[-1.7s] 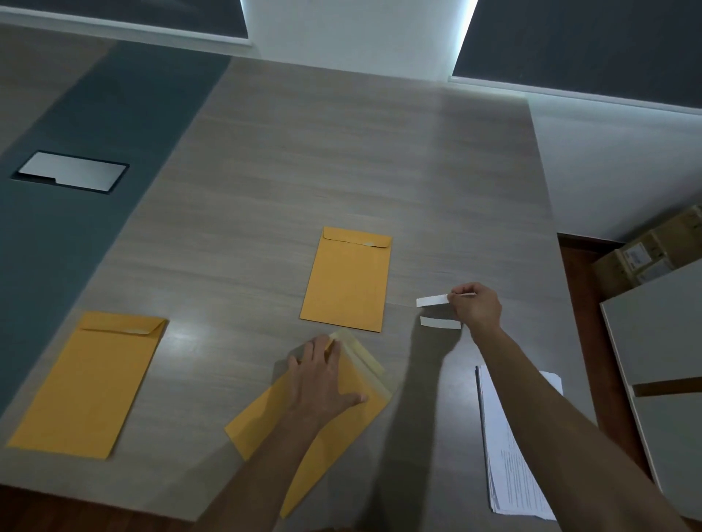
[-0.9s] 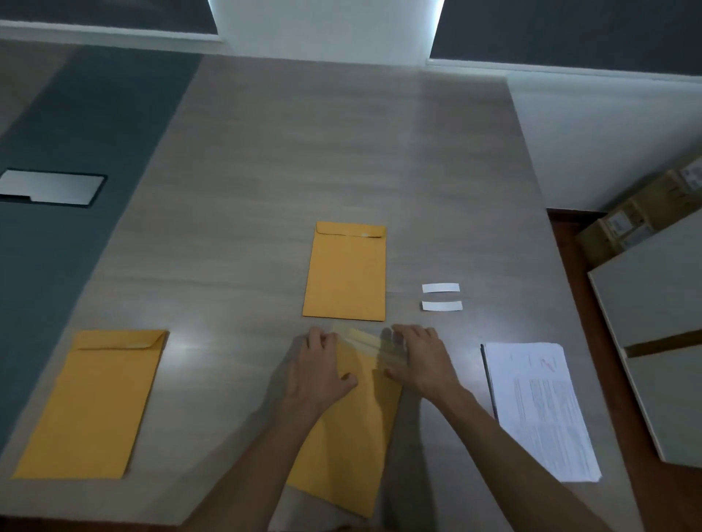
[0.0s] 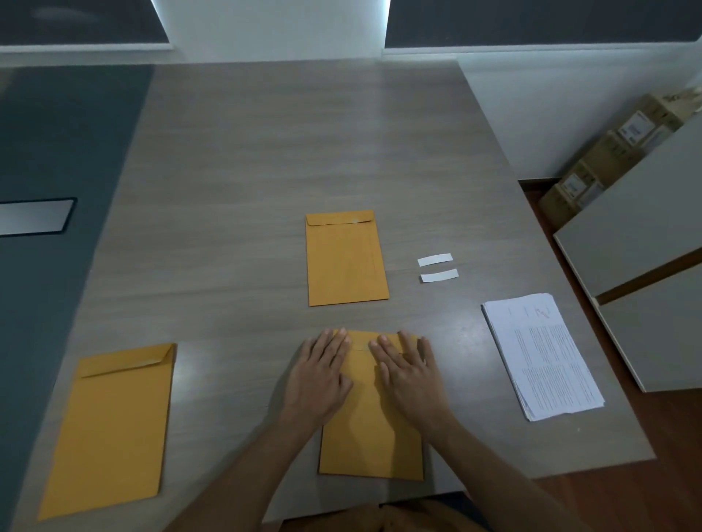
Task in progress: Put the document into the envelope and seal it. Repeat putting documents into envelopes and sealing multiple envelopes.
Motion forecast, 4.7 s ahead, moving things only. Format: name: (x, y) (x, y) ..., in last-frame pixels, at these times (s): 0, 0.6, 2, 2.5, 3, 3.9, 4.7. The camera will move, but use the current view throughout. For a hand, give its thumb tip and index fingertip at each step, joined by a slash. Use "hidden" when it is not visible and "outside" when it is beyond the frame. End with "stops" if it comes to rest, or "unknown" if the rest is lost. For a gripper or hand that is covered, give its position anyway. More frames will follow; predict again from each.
yellow envelope: (371, 403) (377, 402) (351, 280) (344, 260) stops
yellow envelope: (113, 427) (113, 427) (113, 427) (113, 427) (113, 427) (226, 394) (298, 416)
left hand: (344, 375)/(340, 345) (390, 376)/(381, 339) (320, 240)/(310, 230) (318, 220)/(309, 211) (308, 240)/(302, 230) (248, 417)/(238, 404) (338, 417)/(315, 361)
right hand: (387, 364)/(382, 349) (417, 363)/(415, 356) (370, 234)/(375, 222) (365, 218)/(363, 210) (344, 234)/(344, 228) (273, 372)/(282, 349) (364, 356)/(364, 355)

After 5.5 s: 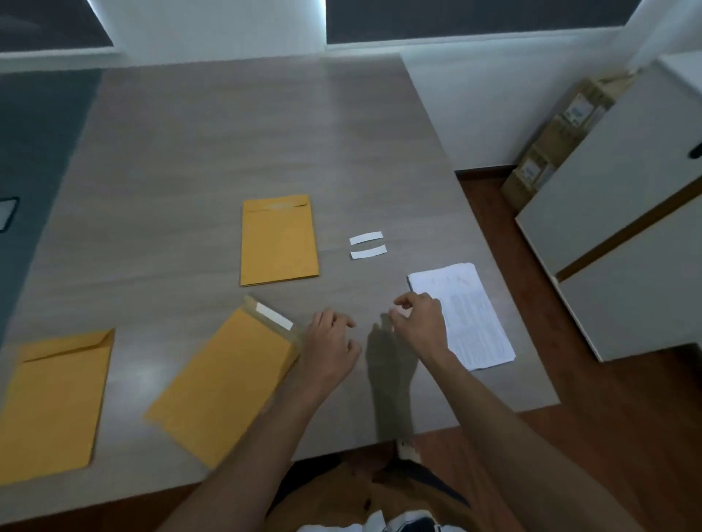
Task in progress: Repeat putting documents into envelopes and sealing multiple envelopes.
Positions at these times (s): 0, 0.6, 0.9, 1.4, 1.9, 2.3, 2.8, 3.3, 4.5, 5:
yellow envelope: (223, 384) (223, 384) (223, 384) (223, 384) (223, 384) (223, 384) (223, 384) (223, 384) (223, 384) (237, 382)
text document with red mark: (463, 315) (451, 320) (450, 320) (449, 321) (450, 321) (453, 319) (453, 317) (408, 289) (288, 337) (325, 288)
left hand: (353, 343)/(352, 327) (450, 324)/(438, 317) (451, 320)/(433, 312) (454, 319)/(433, 312) (451, 319)/(432, 303) (447, 315)/(438, 307) (452, 312)/(445, 307) (403, 297)/(397, 291) (229, 368)/(229, 346) (271, 366)/(250, 313)
right hand: (392, 308)/(396, 302) (476, 327)/(501, 310) (473, 327)/(499, 310) (474, 326)/(500, 308) (475, 326)/(500, 308) (475, 326)/(500, 308) (476, 326)/(500, 309) (455, 291)/(474, 278) (295, 340)/(302, 324) (334, 290)/(345, 281)

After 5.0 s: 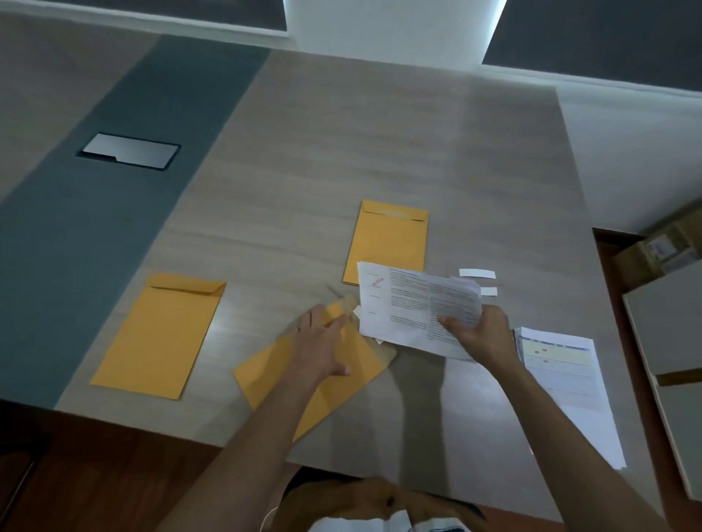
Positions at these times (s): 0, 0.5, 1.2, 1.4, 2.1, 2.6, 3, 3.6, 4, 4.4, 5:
yellow envelope: (311, 371) (311, 362) (321, 354) (330, 353) (344, 352) (343, 363) (342, 362) (343, 362) (343, 362) (343, 361) (351, 367)
white backing strip: hidden hidden hidden hidden (412, 318) (407, 345) (408, 347) (409, 347) (408, 347) (410, 349) (463, 262)
text document with red mark: (419, 309) (415, 328) (399, 331) (399, 329) hidden hidden hidden hidden hidden hidden hidden
left hand: (353, 370)/(346, 312) (351, 373)/(352, 312) (367, 387)/(369, 297) (376, 387)/(377, 296) (392, 387)/(399, 295) (391, 356)/(391, 314) (391, 354)/(392, 311) (392, 354)/(392, 310) (392, 354)/(392, 311) (391, 353)/(392, 310) (402, 337)/(383, 301)
right hand: (443, 320)/(453, 314) (436, 337)/(438, 323) (402, 337)/(402, 326) (389, 337)/(390, 327) (401, 343)/(393, 342) (415, 330)/(406, 320) (408, 332)/(404, 320) (407, 331)/(405, 322) (405, 326)/(406, 322) (406, 329)/(409, 326) (482, 261)/(485, 257)

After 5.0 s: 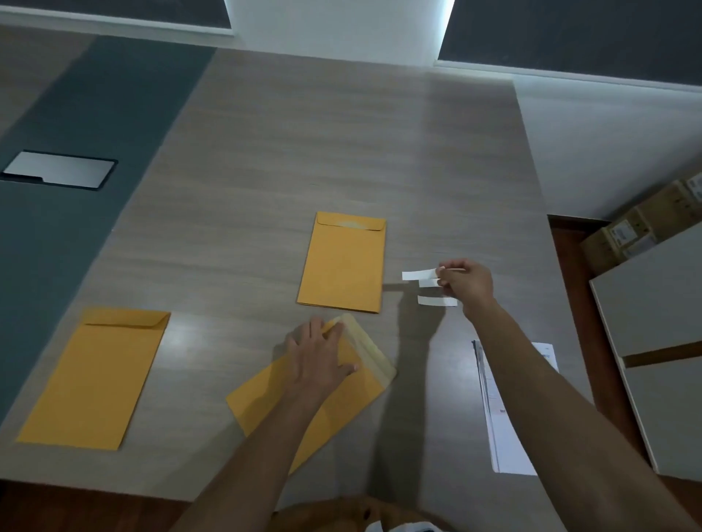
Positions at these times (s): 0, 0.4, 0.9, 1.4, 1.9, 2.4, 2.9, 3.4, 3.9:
yellow envelope: (310, 393) (317, 394) (319, 396) (340, 411) (335, 418) stops
white backing strip: (420, 274) (432, 267) stops
left hand: (359, 360)/(338, 322) (362, 353)/(338, 317) (363, 350)/(338, 316) (345, 368)/(323, 319) (320, 383)/(328, 356) (316, 382)/(323, 352) (357, 390)/(357, 358) (321, 376)/(322, 350) (335, 360)/(333, 335)
right hand: (438, 274)/(440, 269) (449, 261)/(447, 259) (449, 263)/(455, 259) (372, 365)/(380, 327) (349, 378)/(357, 354) (381, 384)/(378, 367) (386, 384)/(383, 371) (386, 385)/(381, 370) (378, 369)/(386, 352)

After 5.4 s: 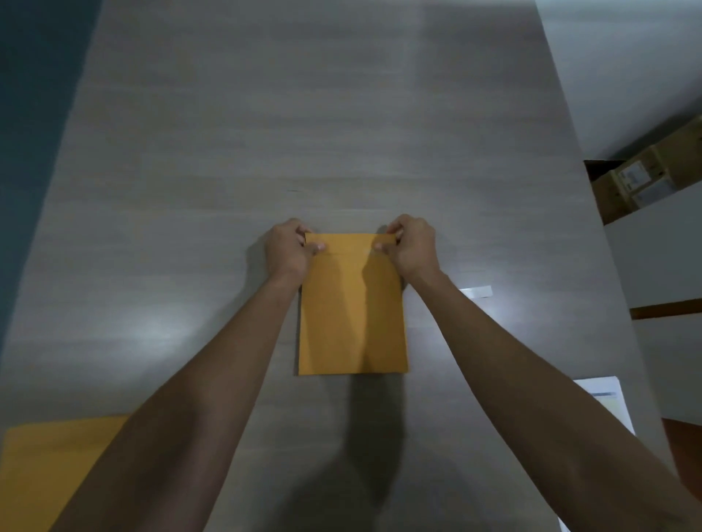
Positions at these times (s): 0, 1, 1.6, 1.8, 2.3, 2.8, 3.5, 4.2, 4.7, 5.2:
yellow envelope: (53, 472) (53, 472) (53, 472) (53, 472) (161, 450) (296, 482) (310, 482) (305, 503) stops
document with colored table: (605, 404) (605, 404) (605, 404) (605, 404) (605, 404) (605, 404) (605, 404) (540, 418) (537, 416) (545, 417)
left hand: (325, 245)/(311, 237) (349, 282)/(333, 246) (280, 347)/(267, 324) (206, 417)/(178, 390) (185, 512)/(170, 484) outside/(324, 520) (403, 503)/(389, 468) (603, 473)/(565, 452) (594, 455)/(566, 434) (616, 473)/(585, 428)
right hand: (376, 245)/(387, 233) (366, 266)/(369, 247) (337, 324)/(336, 304) (287, 398)/(293, 384) (256, 477)/(265, 447) (392, 498)/(390, 486) (459, 474)/(464, 457) (628, 483)/(661, 457) (621, 478)/(657, 453) (622, 478)/(656, 451)

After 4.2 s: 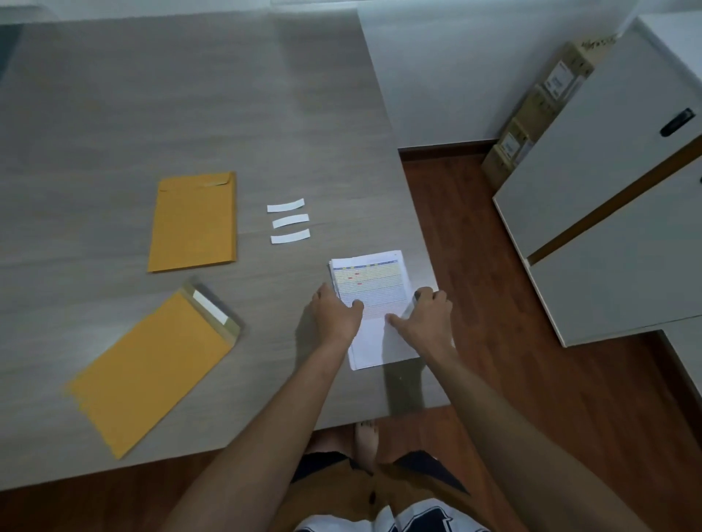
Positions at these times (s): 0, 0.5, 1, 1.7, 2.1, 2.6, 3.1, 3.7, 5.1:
document with colored table: (376, 309) (377, 310) (380, 307) (330, 283) (331, 276) (338, 302) (282, 283) (281, 291) (265, 319)
left hand: (357, 298)/(338, 293) (363, 295)/(349, 287) (370, 299)/(344, 270) (312, 285)/(305, 273) (265, 293)/(258, 273) (272, 321)/(272, 304) (199, 310)/(151, 311) (213, 318)/(161, 319) (209, 363)/(162, 298)
right hand: (387, 310)/(418, 292) (387, 310)/(415, 291) (387, 309)/(415, 290) (352, 293)/(382, 280) (336, 285)/(352, 269) (331, 315)/(351, 299) (272, 288)/(295, 278) (264, 297)/(285, 282) (236, 319)/(247, 310)

